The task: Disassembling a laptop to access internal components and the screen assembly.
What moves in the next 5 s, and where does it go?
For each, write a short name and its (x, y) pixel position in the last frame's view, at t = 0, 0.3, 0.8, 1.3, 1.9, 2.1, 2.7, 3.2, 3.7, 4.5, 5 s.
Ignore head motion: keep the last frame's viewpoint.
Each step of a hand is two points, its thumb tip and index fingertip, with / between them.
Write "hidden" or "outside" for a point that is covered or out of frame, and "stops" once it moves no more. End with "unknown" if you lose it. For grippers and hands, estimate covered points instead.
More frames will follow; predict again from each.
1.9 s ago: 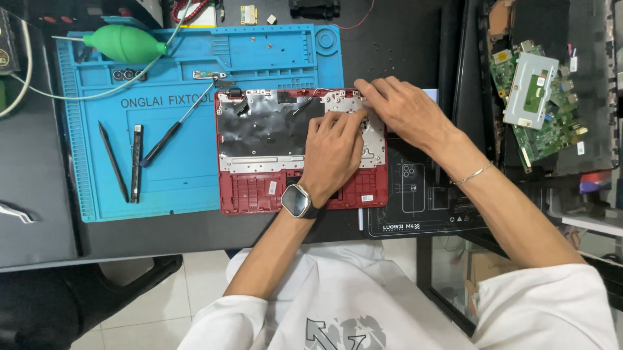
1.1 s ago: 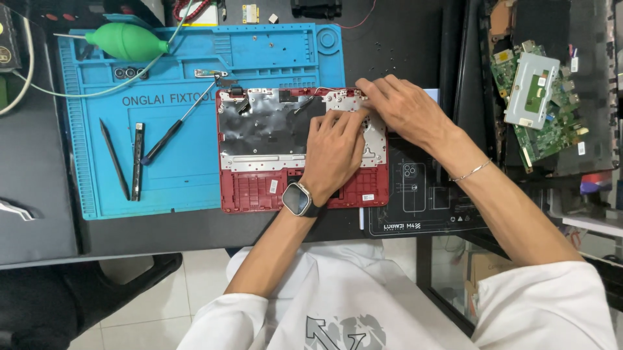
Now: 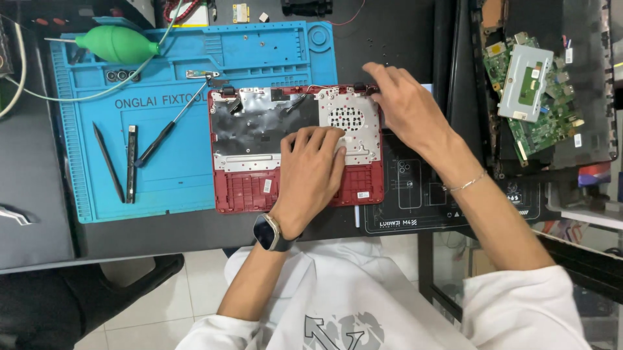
black pointed plastic spudger: (108, 161) (108, 161) (108, 161) (108, 161) (108, 161) (108, 161) (108, 161) (108, 154) (226, 160) (353, 120) (356, 121)
left hand: (343, 150)/(343, 135) (363, 120)/(363, 95) (366, 110)/(354, 85) (362, 108)/(348, 85) (345, 103)/(337, 89) (341, 101)/(334, 87) (356, 126)/(353, 102) (119, 173)/(101, 161) (242, 140)/(233, 135) (349, 135)/(348, 116) (355, 132)/(351, 124)
right hand: (376, 99)/(369, 67) (387, 97)/(397, 60) (381, 102)/(401, 66) (384, 101)/(409, 71) (380, 102)/(408, 69) (381, 101)/(406, 70) (379, 95)/(397, 72) (378, 96)/(391, 76) (389, 92)/(392, 76) stops

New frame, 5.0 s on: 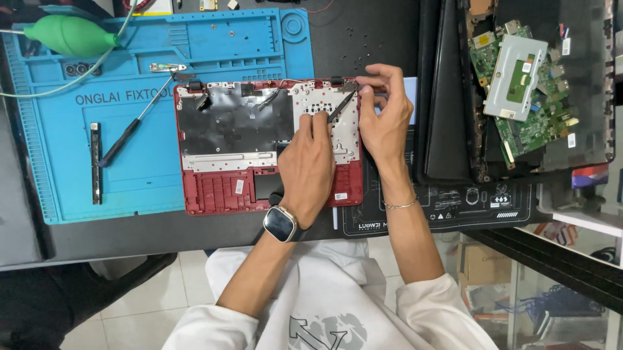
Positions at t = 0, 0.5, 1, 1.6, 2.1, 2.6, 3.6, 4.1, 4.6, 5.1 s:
black pointed plastic spudger: (329, 120) (334, 117) (327, 108) (330, 107) (329, 108) (145, 122) (78, 158) stops
left hand: (329, 131)/(324, 123) (325, 138)/(325, 124) (318, 129)/(321, 107) (324, 124)/(325, 108) (329, 121)/(326, 108) (160, 121)/(157, 121) (328, 95)/(325, 70) (333, 78)/(331, 77) (343, 68)/(334, 69) (343, 68)/(335, 59)
right hand: (368, 86)/(370, 70) (367, 86)/(371, 69) (363, 90)/(371, 67) (357, 91)/(367, 68) (357, 91)/(359, 72) (358, 88)/(361, 77) (351, 88)/(353, 82) (353, 81)/(352, 77) (353, 68)/(359, 72) (352, 71)/(367, 70)

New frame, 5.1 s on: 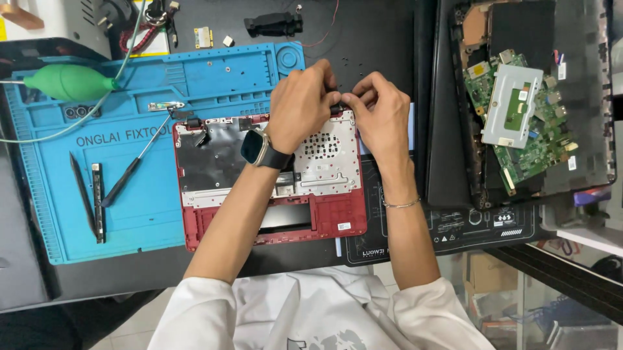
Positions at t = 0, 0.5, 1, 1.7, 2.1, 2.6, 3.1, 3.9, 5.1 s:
red laptop palmrest with keyboard backplate: (270, 180) (270, 180) (270, 180) (270, 180) (270, 176) (266, 178) (264, 173) (280, 192) (281, 213)
left hand: (337, 94)/(328, 85) (331, 129)/(331, 96) (261, 205)/(249, 185) (209, 209)/(170, 189) (187, 205)/(163, 186) (166, 249)/(168, 211) (171, 212)/(153, 204) (196, 242)/(172, 242) (205, 263)/(174, 260)
right hand: (346, 96)/(360, 94) (346, 95)/(356, 91) (334, 96)/(337, 94) (338, 90)/(347, 92) (333, 94)/(346, 92) (351, 83)/(356, 91) (356, 81)/(354, 95) (361, 82)/(358, 99) (341, 102)/(351, 111)

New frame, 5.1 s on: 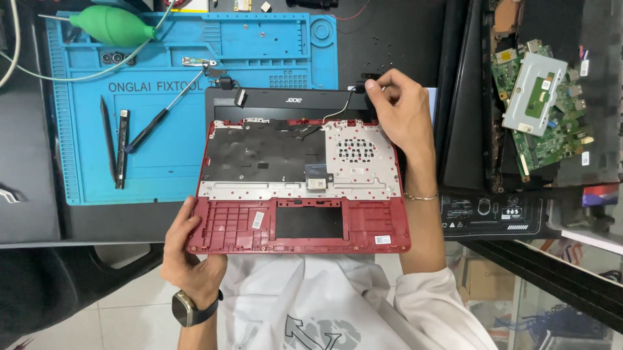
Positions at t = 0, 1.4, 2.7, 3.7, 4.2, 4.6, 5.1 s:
red laptop palmrest with keyboard backplate: (299, 184) (297, 186) (297, 186) (264, 201) (240, 164) (442, 118) (551, 111)
left hand: (218, 225)/(191, 216) (228, 238)/(210, 206) (218, 219)/(210, 203) (173, 235)/(171, 222) (135, 218)/(138, 204) (325, 102)/(328, 90) (467, 36)/(469, 11)
right hand: (370, 82)/(378, 93) (343, 114)/(335, 99) (348, 111)/(347, 111) (360, 106)/(345, 97) (394, 140)/(362, 118) (518, 206)/(502, 174) (542, 210)/(541, 190)

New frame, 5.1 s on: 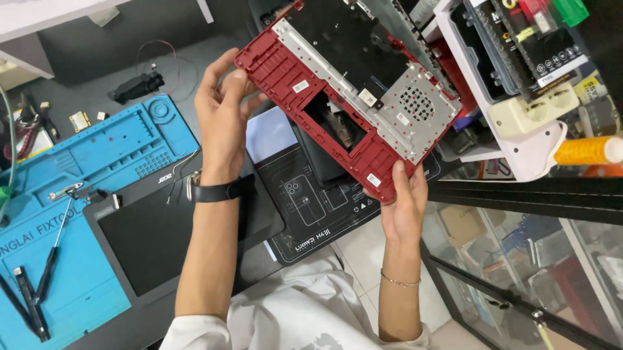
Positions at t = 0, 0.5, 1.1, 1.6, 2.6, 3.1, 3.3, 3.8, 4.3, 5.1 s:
red laptop palmrest with keyboard backplate: (358, 83) (376, 70) (370, 85) stops
black Acer laptop screen assembly: (185, 228) (185, 228) (185, 228) (204, 214) (207, 223) (195, 229) (195, 226) (204, 208) (201, 194) (205, 201)
left hand: (239, 73)/(236, 51) (284, 57)/(269, 30) (179, 239)/(167, 218) (180, 251)/(159, 228) (143, 274)/(108, 264) (105, 284)/(84, 278) (106, 274)/(87, 267) (126, 232)/(110, 225) (123, 215)/(110, 212) (224, 249)/(216, 239)
right hand: (402, 163)/(399, 144) (394, 155)/(374, 162) (287, 214)/(287, 205) (241, 221)/(233, 185) (262, 210)/(275, 158) (267, 200)/(266, 179) (263, 197)/(263, 177) (259, 172)/(269, 166) (255, 167)/(260, 148) (243, 241)/(234, 228)

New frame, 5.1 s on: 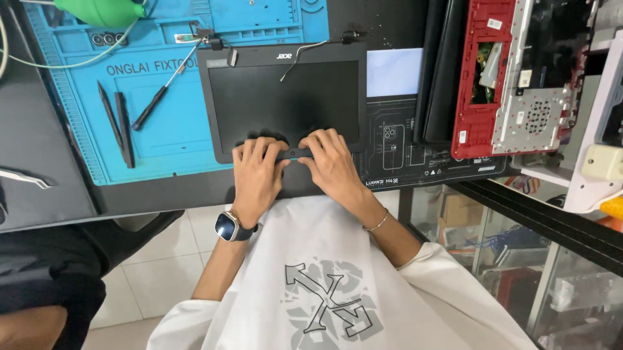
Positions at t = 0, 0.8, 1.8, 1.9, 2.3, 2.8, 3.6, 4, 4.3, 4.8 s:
left hand: (287, 162)/(286, 149) (287, 164)/(288, 135) (286, 164)/(285, 137) (287, 163)/(286, 135) (284, 165)/(282, 141) (283, 165)/(281, 143) (293, 168)/(290, 138) (338, 159)/(338, 123) (347, 137)/(353, 107) (355, 118)/(355, 79)
right hand: (303, 161)/(303, 146) (304, 162)/(299, 138) (306, 162)/(302, 134) (306, 161)/(301, 133) (320, 160)/(321, 137) (321, 161)/(318, 139) (362, 103)/(372, 58) (359, 103)/(371, 63) (361, 99)/(379, 69) (357, 99)/(370, 86)

